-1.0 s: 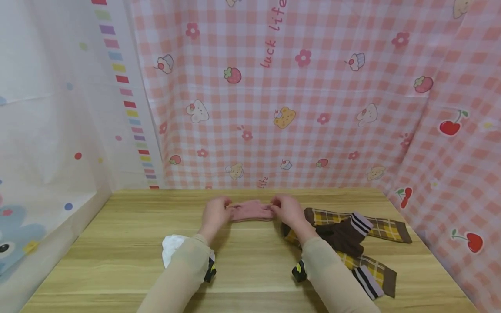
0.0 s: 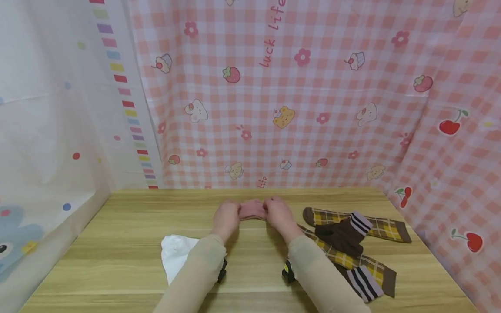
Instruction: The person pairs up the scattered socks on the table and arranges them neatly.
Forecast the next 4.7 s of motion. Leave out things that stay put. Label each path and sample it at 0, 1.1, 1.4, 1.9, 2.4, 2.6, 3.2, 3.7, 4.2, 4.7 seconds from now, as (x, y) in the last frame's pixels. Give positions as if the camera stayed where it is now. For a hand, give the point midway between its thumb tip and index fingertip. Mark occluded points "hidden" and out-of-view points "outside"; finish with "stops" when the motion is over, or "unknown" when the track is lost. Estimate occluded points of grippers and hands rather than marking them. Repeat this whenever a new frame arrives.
left hand: (238, 210) (238, 207) (238, 207) (238, 205) (239, 205) (238, 206) (229, 209) (216, 209) (204, 214) (197, 220)
right hand: (263, 208) (264, 205) (265, 203) (264, 203) (262, 206) (260, 206) (258, 207) (249, 210) (235, 217) (231, 231)

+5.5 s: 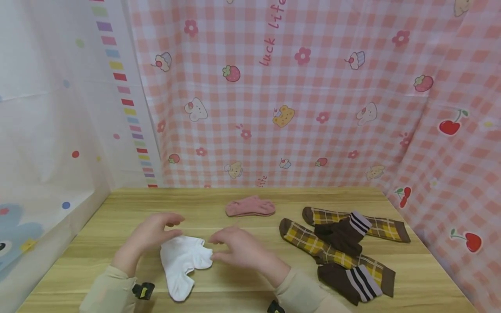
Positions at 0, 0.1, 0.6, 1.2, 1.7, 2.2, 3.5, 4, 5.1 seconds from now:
white ankle sock: (177, 266) (177, 266) (177, 266) (177, 266) (177, 265) (177, 265) (180, 261) (187, 246) (204, 226)
left hand: (186, 223) (185, 223) (184, 232) (184, 235) (185, 236) (185, 236) (177, 235) (177, 225) (183, 214)
right hand: (211, 245) (209, 246) (202, 256) (198, 270) (196, 278) (193, 278) (199, 262) (208, 241) (229, 216)

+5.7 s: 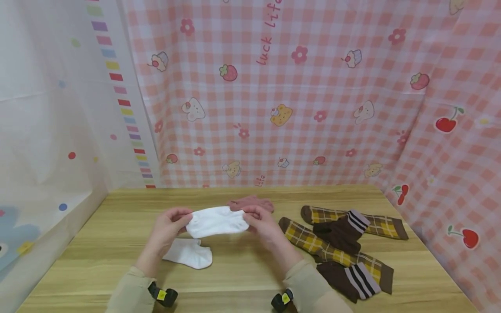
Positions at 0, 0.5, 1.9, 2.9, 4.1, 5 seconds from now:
white ankle sock: (217, 222) (230, 224) (245, 228) stops
left hand: (195, 212) (208, 214) (225, 220) (226, 218) (223, 217) (219, 211)
right hand: (241, 211) (253, 214) (267, 218) (269, 219) (270, 218) (265, 213)

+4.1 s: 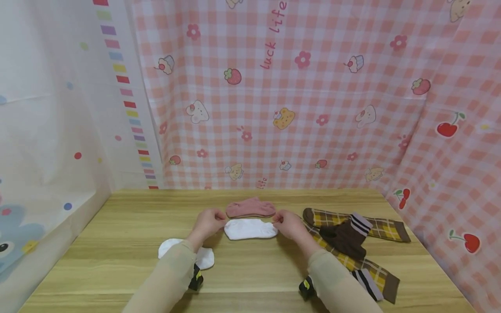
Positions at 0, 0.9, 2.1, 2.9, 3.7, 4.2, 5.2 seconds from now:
left hand: (226, 219) (221, 213) (211, 211) (195, 212) (183, 216) (178, 218) (175, 227)
right hand: (272, 220) (267, 215) (254, 216) (237, 219) (229, 227) (219, 232) (210, 244)

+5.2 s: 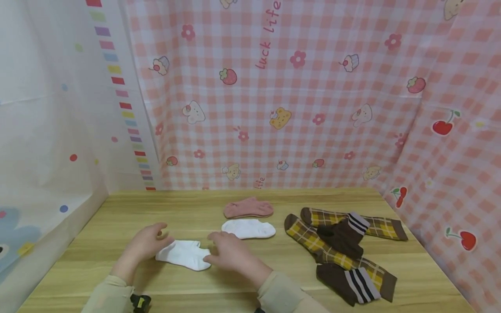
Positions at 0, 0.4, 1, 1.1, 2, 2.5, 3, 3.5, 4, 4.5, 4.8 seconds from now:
white ankle sock: (184, 254) (184, 254) (184, 254) (184, 254) (184, 255) (185, 255) (186, 253) (187, 250) (191, 242) (196, 235) (201, 231)
left hand: (172, 228) (172, 228) (170, 233) (170, 234) (170, 239) (170, 241) (170, 239) (171, 235) (173, 230) (177, 225) (181, 220)
right hand: (207, 244) (206, 245) (207, 249) (207, 250) (209, 255) (208, 255) (208, 251) (208, 245) (212, 237) (218, 230) (223, 225)

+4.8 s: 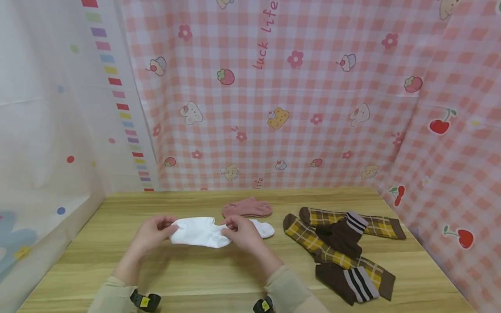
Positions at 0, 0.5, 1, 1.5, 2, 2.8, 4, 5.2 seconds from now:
white ankle sock: (200, 232) (208, 227) (219, 223) (229, 220) (238, 218) (247, 221) (247, 226) (247, 227)
left hand: (180, 221) (188, 218) (197, 214) (207, 213) (214, 212) (225, 215) (226, 221) (225, 225)
right hand: (222, 225) (231, 221) (240, 216) (250, 212) (257, 211) (266, 211) (267, 217) (266, 221)

